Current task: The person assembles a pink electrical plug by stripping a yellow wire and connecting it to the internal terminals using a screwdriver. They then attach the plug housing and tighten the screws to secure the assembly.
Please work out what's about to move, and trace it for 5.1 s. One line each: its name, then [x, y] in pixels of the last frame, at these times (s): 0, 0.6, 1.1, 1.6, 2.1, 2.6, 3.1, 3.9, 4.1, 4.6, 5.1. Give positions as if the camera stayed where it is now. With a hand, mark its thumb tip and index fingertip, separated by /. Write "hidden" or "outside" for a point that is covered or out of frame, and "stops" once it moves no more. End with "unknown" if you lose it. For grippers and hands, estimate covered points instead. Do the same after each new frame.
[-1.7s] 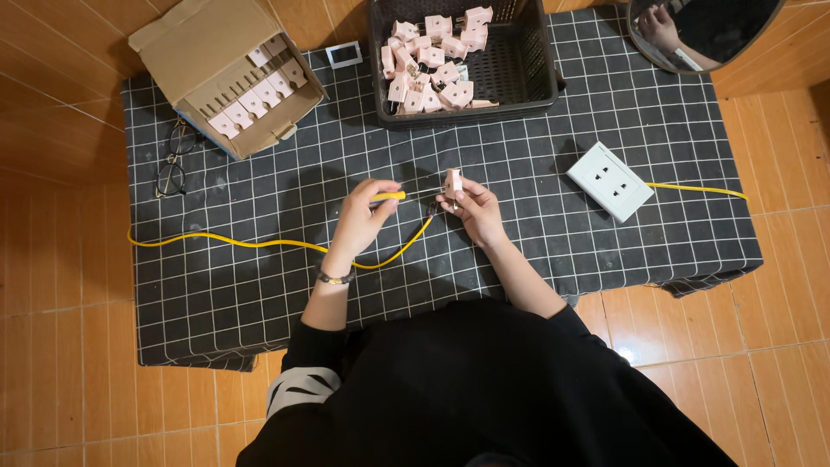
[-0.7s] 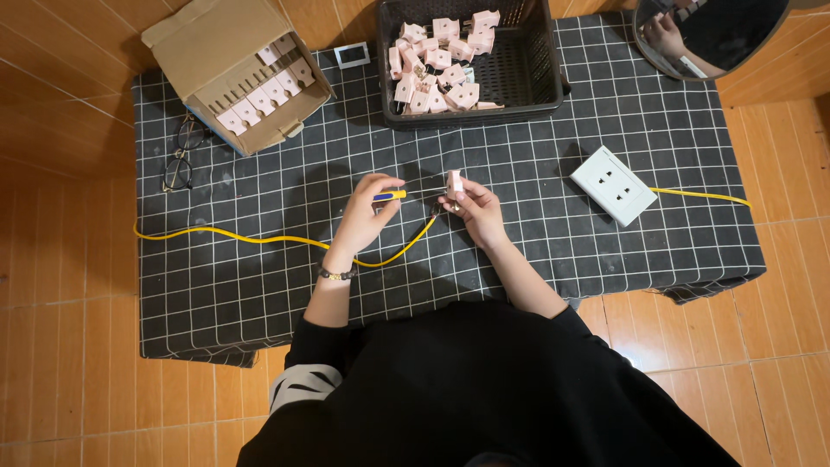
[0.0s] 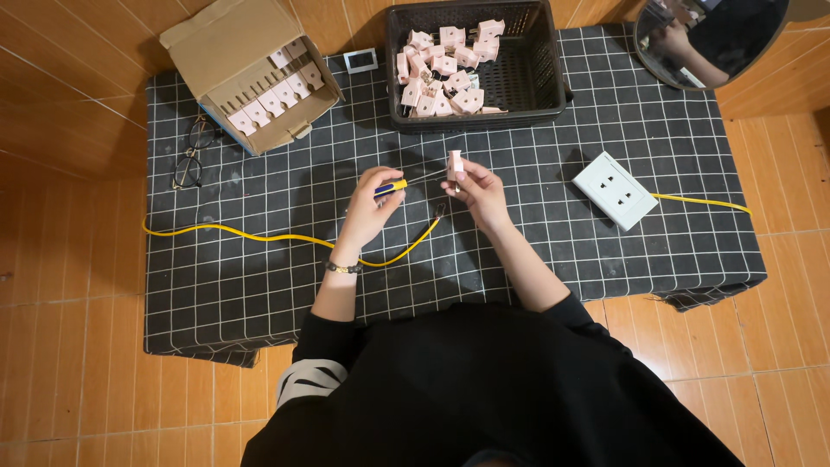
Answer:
yellow and blue screwdriver: [398, 185] [397, 192] [399, 190] [393, 190] [389, 196] [380, 203] [380, 205] [390, 206] [395, 201] [416, 199] [415, 202]
pink plug housing half, hollow shell: [453, 165] [449, 174] [451, 173] [448, 171] [405, 173] stops
pink plug housing half with screw hole: [458, 165] [454, 174] [456, 173] [453, 171] [452, 171] [488, 163] [499, 158] [495, 167] stops
metal plug pin with brass terminal: hidden hidden hidden hidden hidden [465, 182] [465, 182] [471, 186] [477, 182] [482, 186] [479, 190]
left hand: [401, 192]/[400, 174] [391, 177]/[401, 185] [404, 194]/[400, 172] [399, 191]/[398, 184] [396, 195]/[396, 188] [387, 201]/[385, 194] [386, 205]/[384, 198] [393, 207]/[393, 200] [401, 203]/[401, 196] [419, 206]/[423, 192] [416, 208]/[422, 195]
right hand: [453, 167]/[452, 150] [445, 177]/[448, 157] [447, 176]/[449, 157] [444, 177]/[450, 157] [442, 176]/[450, 159] [492, 162]/[488, 156] [484, 176]/[488, 161] [474, 180]/[472, 175] [484, 173]/[479, 173] [489, 180]/[483, 169] [483, 190]/[480, 180]

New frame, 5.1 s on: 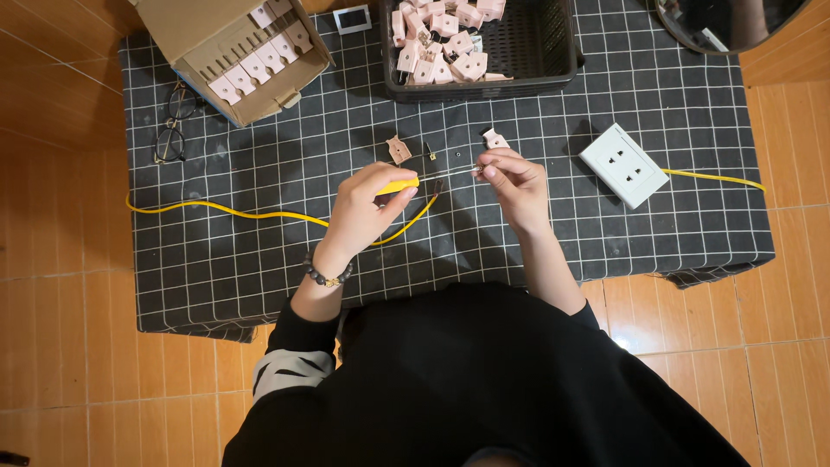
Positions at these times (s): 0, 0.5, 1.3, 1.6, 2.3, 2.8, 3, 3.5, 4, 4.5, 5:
yellow and blue screwdriver: [410, 183] [410, 187] [408, 190] [407, 195] [335, 166] stops
metal plug pin with brass terminal: [479, 169] [479, 180] [476, 183] [473, 186] [489, 177] [482, 184] [467, 193] [462, 196] [464, 201] [465, 202] [467, 191]
left hand: [411, 189]/[417, 175] [408, 186]/[415, 175] [401, 191]/[408, 182] [400, 187]/[407, 184] [379, 185]/[383, 180] [431, 219]/[440, 207] [433, 219]/[445, 205] [430, 218]/[446, 208] [424, 216]/[442, 207] [427, 218]/[438, 204] [443, 205]/[452, 192]
right hand: [484, 168]/[481, 158] [476, 178]/[477, 171] [475, 181]/[473, 175] [474, 181]/[472, 174] [495, 172]/[493, 164] [490, 180]/[487, 173] [474, 190]/[472, 181] [465, 195]/[464, 185] [467, 198]/[464, 189] [469, 198]/[465, 193] [476, 189]/[474, 183]

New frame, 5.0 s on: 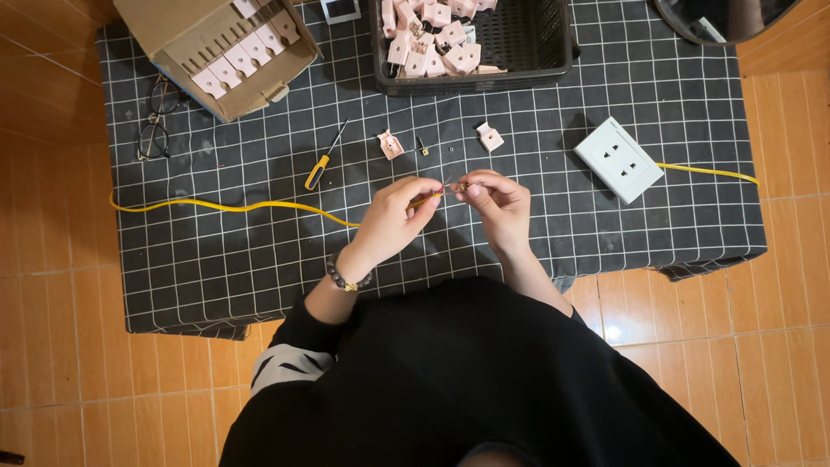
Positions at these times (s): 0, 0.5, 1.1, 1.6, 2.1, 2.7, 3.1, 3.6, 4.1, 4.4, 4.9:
yellow wire with stripped end: [294, 205] [291, 218] [291, 218] [294, 216] [296, 221] [298, 221] [299, 218] [294, 222] [293, 223] [295, 214] [308, 217]
metal plug pin with brass terminal: [459, 187] [458, 205] [456, 216] [458, 217] [460, 213] [469, 203] [460, 208] [453, 211] [452, 209] [453, 207] [460, 210]
left hand: [435, 201]/[444, 188] [440, 216]/[441, 219] [436, 220]/[437, 226] [445, 217]/[457, 210] [447, 213]/[460, 205] [442, 210]/[442, 212] [452, 214]/[449, 215] [445, 210]/[440, 211] [443, 207]/[438, 209] [445, 208]/[440, 207] [324, 154]/[318, 140]
right hand: [469, 185]/[467, 178] [456, 210]/[465, 208] [456, 220]/[464, 222] [455, 213]/[463, 213] [455, 216]/[461, 213] [479, 200]/[481, 200] [469, 203]/[470, 200] [458, 216]/[462, 210] [453, 209]/[457, 211] [462, 196]/[464, 200] [469, 198]/[470, 201]

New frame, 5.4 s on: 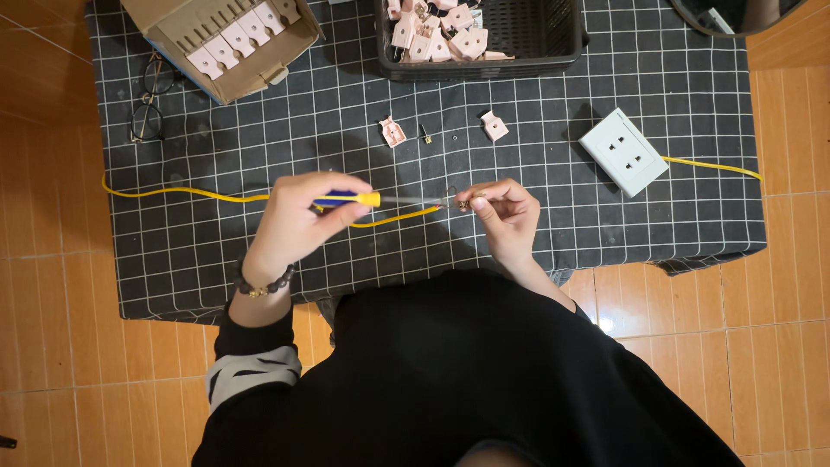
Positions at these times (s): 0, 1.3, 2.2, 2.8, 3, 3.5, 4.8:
yellow and blue screwdriver: [368, 198] [385, 206] [379, 168] [403, 198] [401, 202] [399, 205] hidden
yellow wire with stripped end: [259, 198] [258, 204] [292, 206] stops
metal plug pin with brass terminal: [464, 204] [465, 210] [481, 180] [478, 197] [477, 204] [479, 206] [465, 188]
left hand: [367, 204]/[371, 187] [388, 210]/[389, 192] [386, 168]/[383, 162] [402, 201]/[406, 192] [398, 204]/[403, 197] [395, 205]/[401, 200] [415, 165]/[412, 158]
right hand: [470, 198]/[476, 199] [466, 206]/[473, 207] [491, 170]/[491, 173] [488, 191]/[494, 186] [485, 197]/[492, 190] [484, 202]/[491, 196] [465, 177]/[468, 173]

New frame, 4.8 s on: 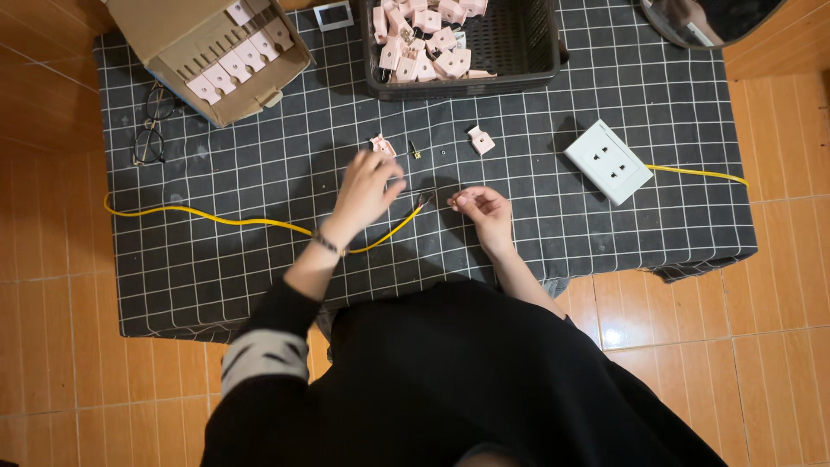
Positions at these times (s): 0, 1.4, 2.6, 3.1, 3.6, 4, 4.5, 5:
metal plug pin with brass terminal: [454, 202] [448, 203] [446, 204] [453, 201] [453, 221] [450, 226] [469, 202] [459, 207]
whole pink plug: [453, 64] [214, 48] hidden hidden hidden hidden hidden hidden
left hand: [405, 182]/[402, 175] [210, 29]/[195, 10] [353, 148]/[360, 149] [419, 225]/[422, 214] [444, 221]/[444, 219] [443, 225]/[446, 222] [410, 222]/[410, 209] [420, 229]/[426, 214]
right hand: [454, 191]/[457, 188] [450, 198]/[451, 192] [449, 195]/[452, 189] [461, 195]/[463, 193] [452, 226]/[460, 220] [446, 230]/[454, 224] [474, 198]/[479, 200] [466, 203]/[470, 201]

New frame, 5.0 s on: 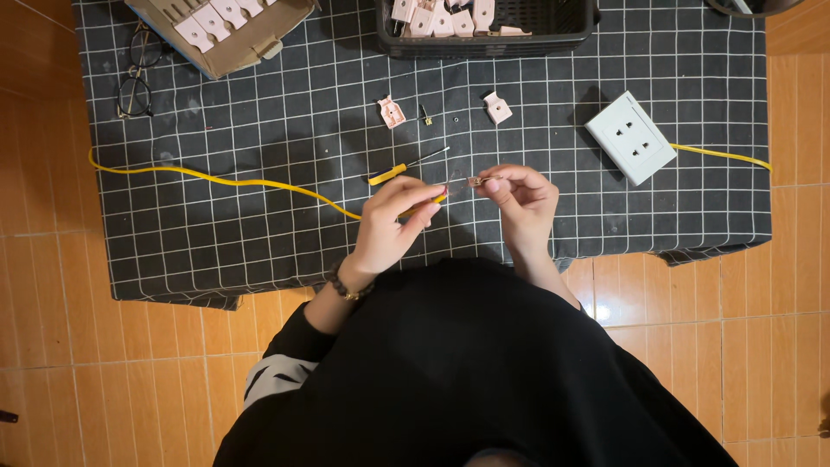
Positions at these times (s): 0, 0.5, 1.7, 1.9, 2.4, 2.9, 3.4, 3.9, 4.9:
yellow and blue screwdriver: [399, 169] [399, 169] [391, 198] [390, 202] [393, 201] [390, 205] [367, 162] [375, 174] [375, 174]
yellow wire with stripped end: [298, 189] [293, 197] [282, 203] [282, 203] [282, 203] [282, 203] [282, 203] [288, 202] [292, 213]
metal plug pin with brass terminal: [479, 182] [473, 183] [477, 191] [475, 192] [477, 197] [474, 196] [475, 187] [477, 182] [452, 179]
left hand: [436, 204]/[444, 188] [429, 195]/[433, 183] [388, 203]/[395, 192] [385, 207]/[393, 196] [392, 213]/[398, 187] [382, 201]/[391, 196] [369, 163]/[364, 154] [423, 209]/[426, 193] [415, 209]/[434, 196]
right hand: [487, 178]/[491, 176] [479, 181]/[483, 180] [488, 187]/[494, 180] [483, 190]/[490, 184] [480, 194]/[485, 190] [477, 196]/[484, 192] [479, 181]/[485, 177] [486, 174]/[492, 172] [464, 171]/[467, 168]

